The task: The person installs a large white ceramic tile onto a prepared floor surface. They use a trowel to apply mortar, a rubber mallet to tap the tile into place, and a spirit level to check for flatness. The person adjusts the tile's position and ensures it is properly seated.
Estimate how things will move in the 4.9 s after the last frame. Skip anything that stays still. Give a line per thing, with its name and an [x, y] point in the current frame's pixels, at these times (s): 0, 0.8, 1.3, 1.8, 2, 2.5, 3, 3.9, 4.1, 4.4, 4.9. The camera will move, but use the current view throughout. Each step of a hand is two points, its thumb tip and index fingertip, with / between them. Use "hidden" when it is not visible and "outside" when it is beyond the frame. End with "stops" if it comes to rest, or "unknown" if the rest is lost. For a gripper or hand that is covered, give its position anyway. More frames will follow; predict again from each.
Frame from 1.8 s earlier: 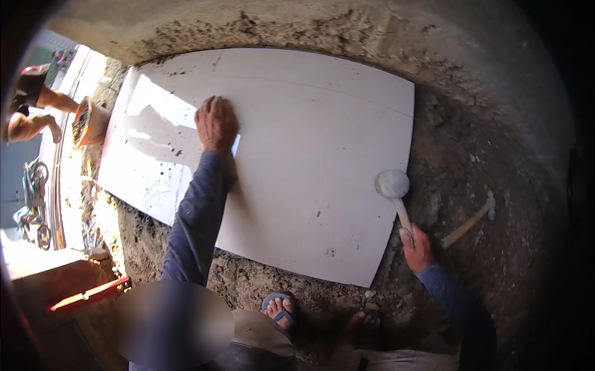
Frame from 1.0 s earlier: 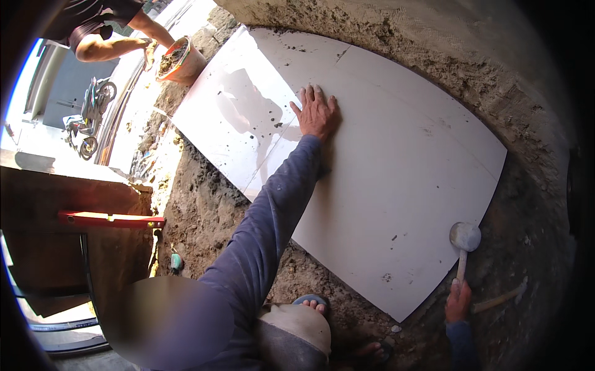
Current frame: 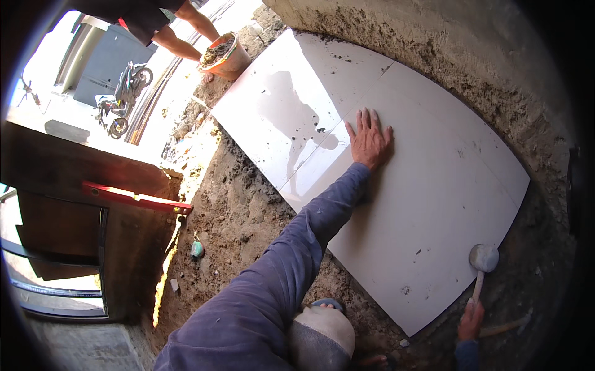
rubber mallet with wooden handle: [482, 270] [480, 271] [479, 272] [479, 271] [479, 271] [479, 272] [479, 272] [478, 264] [486, 249] [492, 293] [403, 365]
right hand: [471, 303]/[472, 302] [470, 301]/[471, 301] [468, 302]/[471, 301] [469, 302]/[470, 303] [469, 302]/[470, 303] [468, 302]/[471, 302] [467, 303]/[469, 303] [464, 297]/[471, 294] [472, 284]/[479, 281] [469, 322]/[476, 318] outside

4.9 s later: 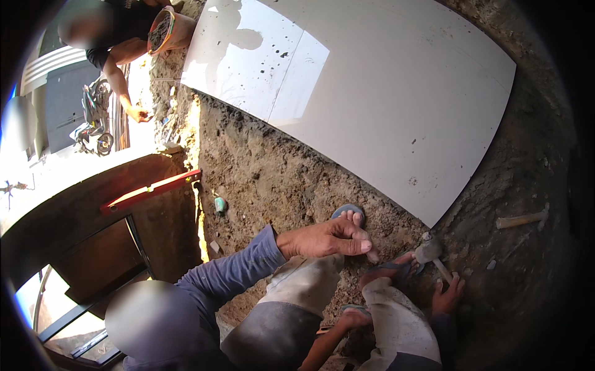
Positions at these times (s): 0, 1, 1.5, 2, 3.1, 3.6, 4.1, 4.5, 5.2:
red spirit level: [151, 190] [152, 191] [135, 193] [385, 88] [406, 75] [406, 75] [406, 75] [406, 75] [411, 77]
left hand: [364, 252]/[370, 262] [143, 198]/[147, 210] [122, 191]/[124, 186] [286, 279]/[291, 265] [311, 263]/[315, 258] [311, 262]/[315, 258] [309, 261]/[311, 258] [301, 116]/[297, 100] [322, 41]/[311, 12]
right hand: [442, 285]/[455, 278] outside/[351, 370] [205, 267]/[206, 238] [413, 115]/[416, 97] [297, 303]/[308, 296] [298, 298]/[306, 293] [430, 167]/[435, 166] [452, 157]/[461, 151] [483, 151]/[495, 123]

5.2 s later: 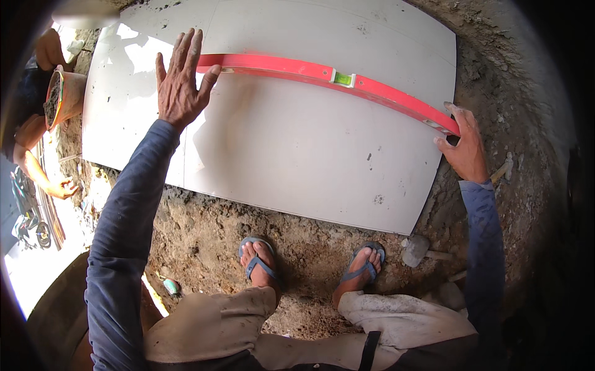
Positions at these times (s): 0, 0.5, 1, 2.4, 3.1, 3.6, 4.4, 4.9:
rubber mallet with wooden handle: [424, 252] [424, 252] [424, 252] [424, 252] [424, 252] [424, 252] [369, 129] [279, 62]
red spirit level: [340, 80] [341, 79] [344, 78] [93, 291] [112, 306] stops
left hand: [220, 65]/[201, 29] [248, 30]/[228, 6] [249, 27]/[228, 8] [89, 285]/[91, 289] [105, 273]/[100, 294] [98, 252]/[82, 259] unknown
right hand: [442, 138]/[449, 105] [443, 131]/[444, 95] [434, 124]/[438, 92] [438, 131]/[437, 102] [471, 191]/[477, 183] [437, 243]/[445, 235] [378, 172]/[381, 167] [305, 90]/[319, 85]

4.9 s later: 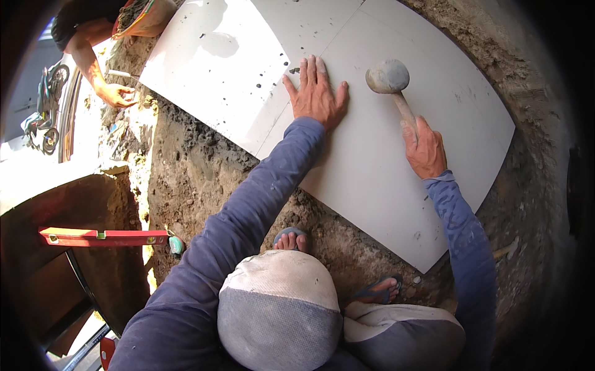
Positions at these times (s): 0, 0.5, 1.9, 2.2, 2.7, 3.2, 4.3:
rubber mallet with wooden handle: [395, 94] [435, 149] [388, 168] [418, 158] [471, 105] [428, 71] [406, 105]
left hand: [344, 84]/[317, 59] [333, 110]/[304, 85] [315, 129]/[285, 106] [356, 70]/[331, 46] unknown
right hand: [406, 127]/[415, 127] [430, 181]/[428, 190] [391, 197]/[400, 196] [415, 188]/[417, 194] [461, 125]/[456, 131] [436, 98]/[444, 102] [418, 59]/[424, 54]

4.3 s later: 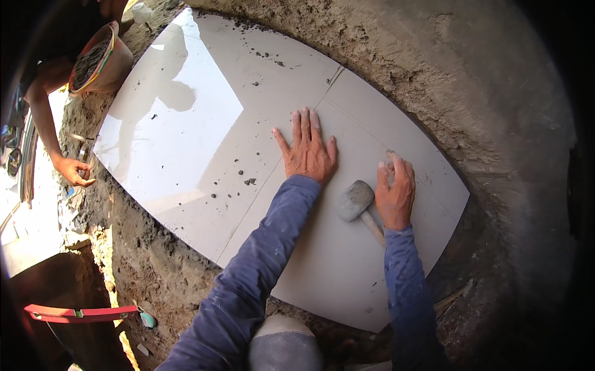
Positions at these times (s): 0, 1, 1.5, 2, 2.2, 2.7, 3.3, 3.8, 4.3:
rubber mallet with wooden handle: [363, 212] [398, 116] [388, 175] [396, 178] [407, 151] [419, 124] [421, 127] [409, 129] [384, 248]
right hand: [382, 164]/[390, 154] [381, 151]/[383, 162] [377, 202]/[368, 213] [385, 202]/[373, 211] [389, 181]/[380, 189] [403, 156]/[401, 168] [400, 155]/[399, 166] [399, 161]/[396, 174] [377, 271]/[379, 269]

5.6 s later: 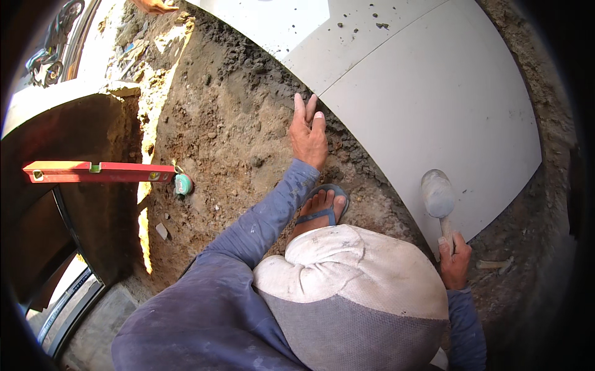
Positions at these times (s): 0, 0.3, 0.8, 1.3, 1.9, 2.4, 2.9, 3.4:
rubber mallet with wooden handle: [443, 212] [441, 207] [398, 228] [458, 147] [481, 87] [466, 206] [422, 290] [422, 290]
left hand: [319, 115]/[296, 94] [328, 118]/[304, 97] [332, 119]/[304, 95] [433, 58]/[419, 28] [445, 31]/[429, 5] [439, 169]/[453, 153] [334, 190]/[350, 213] [105, 166]/[95, 189]
right hand: [441, 239]/[448, 245] [442, 237]/[447, 241] [417, 256]/[425, 250] [452, 182]/[450, 190] [475, 112]/[469, 126] [470, 238]/[471, 241] [418, 302]/[420, 302] [490, 257]/[496, 253]

